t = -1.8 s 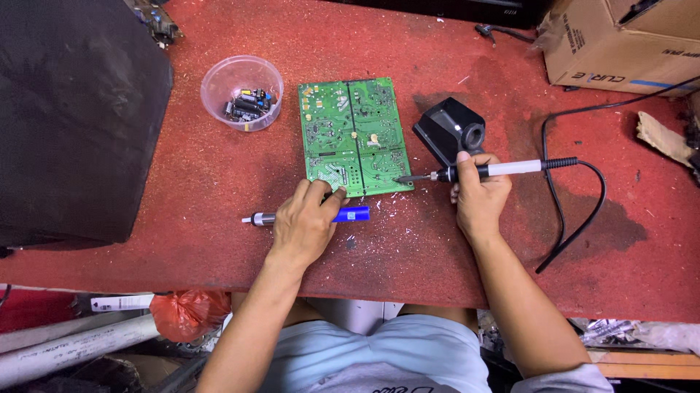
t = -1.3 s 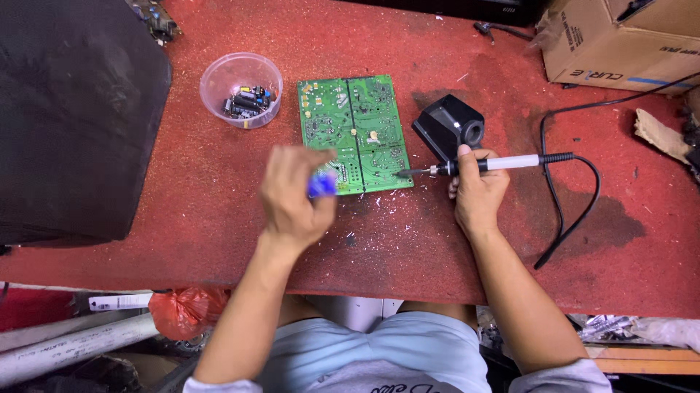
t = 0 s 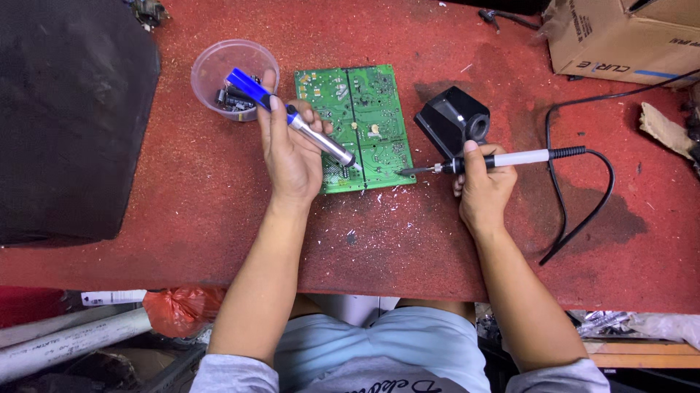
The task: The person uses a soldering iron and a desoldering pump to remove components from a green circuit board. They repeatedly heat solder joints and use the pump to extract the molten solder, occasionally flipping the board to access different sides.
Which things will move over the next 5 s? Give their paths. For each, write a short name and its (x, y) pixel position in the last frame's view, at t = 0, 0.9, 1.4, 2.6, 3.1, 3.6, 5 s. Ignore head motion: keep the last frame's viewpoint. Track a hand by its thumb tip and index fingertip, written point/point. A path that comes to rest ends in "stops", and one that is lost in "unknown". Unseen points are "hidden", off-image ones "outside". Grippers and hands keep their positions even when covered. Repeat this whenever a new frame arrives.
blue and silver desoldering pump: (294, 119) (294, 119) (296, 119) (301, 120) (304, 120) (313, 123) (321, 125)
black and white soldering iron: (491, 160) (471, 205) (455, 215) (490, 152) (477, 122) (482, 133) (484, 135)
left hand: (272, 100)/(275, 77) (275, 104)/(282, 77) (278, 104)/(284, 77) (285, 106)/(293, 79) (287, 106)/(295, 79) (285, 106)/(311, 83) (293, 104)/(326, 98)
right hand: (470, 144)/(468, 155) (441, 185)/(455, 189) (426, 191)/(442, 198) (465, 135)/(472, 156) (450, 115)/(461, 136) (455, 123)/(466, 137) (458, 126)/(458, 139)

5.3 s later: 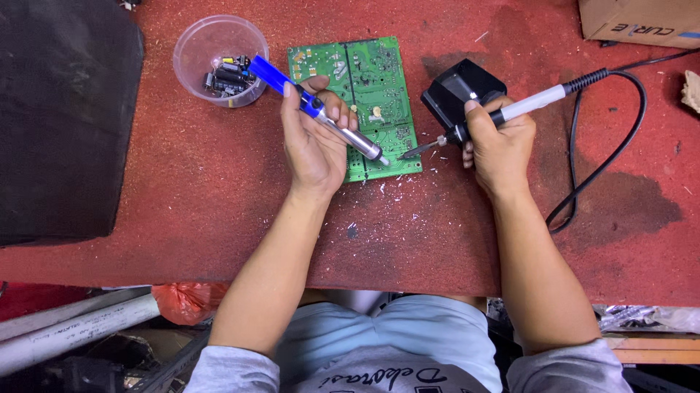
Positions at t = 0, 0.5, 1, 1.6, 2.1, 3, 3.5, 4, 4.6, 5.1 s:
blue and silver desoldering pump: (318, 111) (323, 109) (323, 110) (325, 108) (329, 110) (370, 107) (338, 103) (321, 102) (326, 103) (327, 103)
black and white soldering iron: (499, 116) (500, 115) (500, 116) (499, 116) (500, 116) (525, 114) (504, 120) stops
left hand: (286, 88)/(323, 80) (293, 88)/(330, 79) (295, 88)/(331, 79) (297, 88)/(334, 79) (299, 89)/(335, 80) (393, 109)/(396, 89) (347, 85)/(347, 67) (318, 79)/(320, 62) (325, 79)/(328, 64) (327, 80)/(330, 65)
right hand: (470, 105)/(471, 121) (470, 106)/(471, 122) (470, 106)/(470, 122) (469, 106)/(470, 122) (471, 105)/(471, 122) (494, 100)/(495, 116) (474, 106)/(483, 128) stops

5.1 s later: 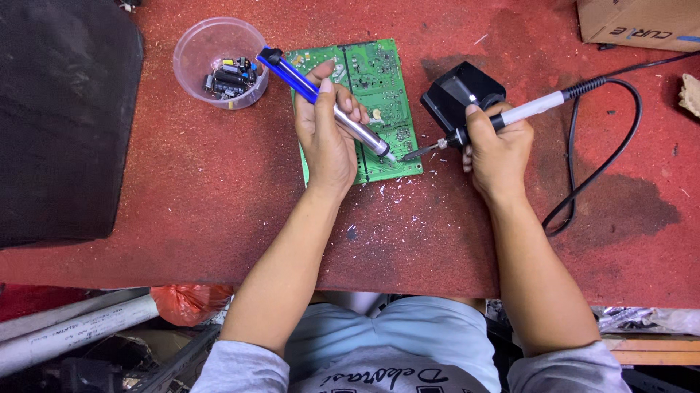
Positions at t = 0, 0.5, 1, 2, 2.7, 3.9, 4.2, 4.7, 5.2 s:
blue and silver desoldering pump: (327, 106) (328, 106) (330, 105) (309, 124) (325, 111) (428, 120) (382, 106) (308, 117) (321, 114)
black and white soldering iron: (500, 120) (500, 119) (500, 119) (500, 118) (500, 119) (542, 112) (520, 115) (501, 120) (500, 120)
left hand: (327, 83)/(330, 67) (330, 85)/(331, 67) (331, 85)/(333, 68) (241, 95)/(315, 136) (299, 85)/(307, 53) (445, 130)/(444, 83) (404, 105)/(408, 96) (252, 70)/(311, 90) (299, 76)/(315, 48)
right hand: (473, 106)/(482, 129) (474, 106)/(480, 128) (474, 105)/(481, 127) (475, 105)/(482, 127) (474, 105)/(482, 128) (517, 92)/(518, 116) (491, 103)/(489, 119) (474, 106)/(481, 128) (474, 106)/(482, 128)

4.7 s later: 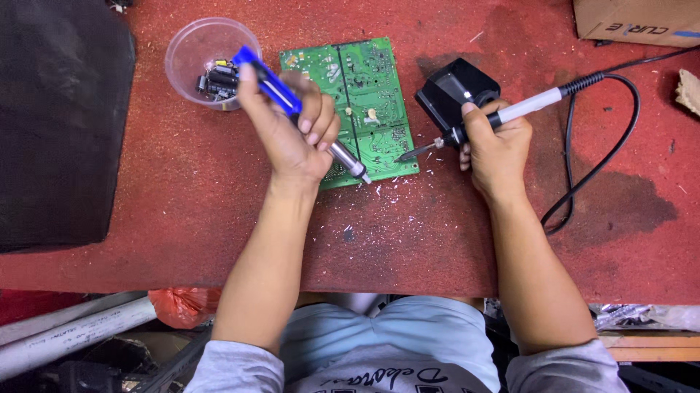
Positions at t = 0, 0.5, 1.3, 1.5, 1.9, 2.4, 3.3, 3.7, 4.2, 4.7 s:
blue and silver desoldering pump: (302, 118) (315, 115) (326, 109) (328, 106) (339, 108) (367, 106) (322, 101) (326, 102) (329, 103) (335, 104)
black and white soldering iron: (497, 118) (496, 118) (496, 117) (496, 117) (497, 117) (523, 113) (496, 117) stops
left hand: (244, 71)/(304, 90) (292, 76)/(307, 48) (307, 82)/(324, 60) (313, 84)/(323, 58) (336, 90)/(337, 63) (385, 97)/(385, 72) (323, 76)/(302, 45) (328, 78)/(308, 47) (331, 82)/(313, 48) (342, 85)/(323, 51)
right hand: (469, 105)/(477, 126) (470, 105)/(478, 127) (469, 104)/(478, 128) (470, 104)/(478, 127) (470, 104)/(477, 128) (495, 99)/(493, 115) (469, 104)/(478, 126) stops

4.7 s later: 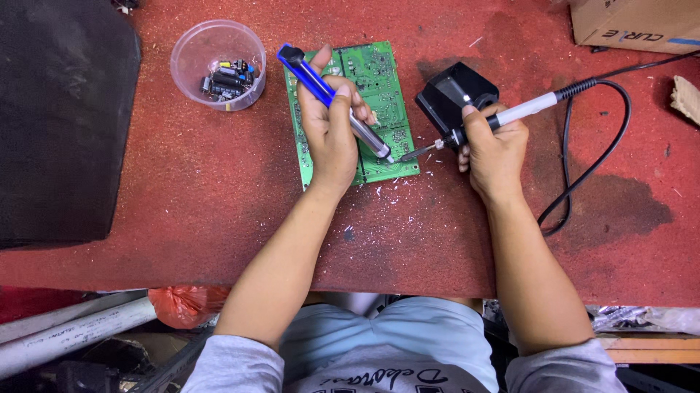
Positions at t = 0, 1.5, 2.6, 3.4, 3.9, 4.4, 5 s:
blue and silver desoldering pump: (338, 106) (325, 119) (337, 108) stops
left hand: (345, 87)/(327, 54) (320, 95)/(306, 39) (327, 94)/(325, 55) stops

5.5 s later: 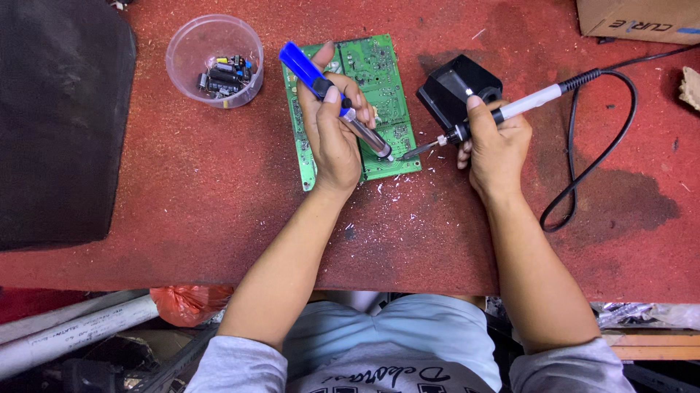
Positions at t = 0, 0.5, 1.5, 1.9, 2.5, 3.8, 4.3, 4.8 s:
blue and silver desoldering pump: (340, 105) (339, 104) (342, 137) (327, 145) stops
black and white soldering iron: (499, 115) (496, 116) (503, 157) (505, 156) (507, 170) (505, 171) (507, 152) (506, 147)
left hand: (332, 89)/(328, 51) (333, 89)/(329, 52) (381, 169)/(368, 123) (367, 183)/(352, 106) stops
right hand: (475, 98)/(478, 124) (473, 100)/(474, 126) (467, 163)/(472, 148) (464, 168)/(472, 149) (467, 178)/(479, 161) (463, 180)/(476, 161) (471, 154)/(472, 145) (473, 148)/(472, 140)

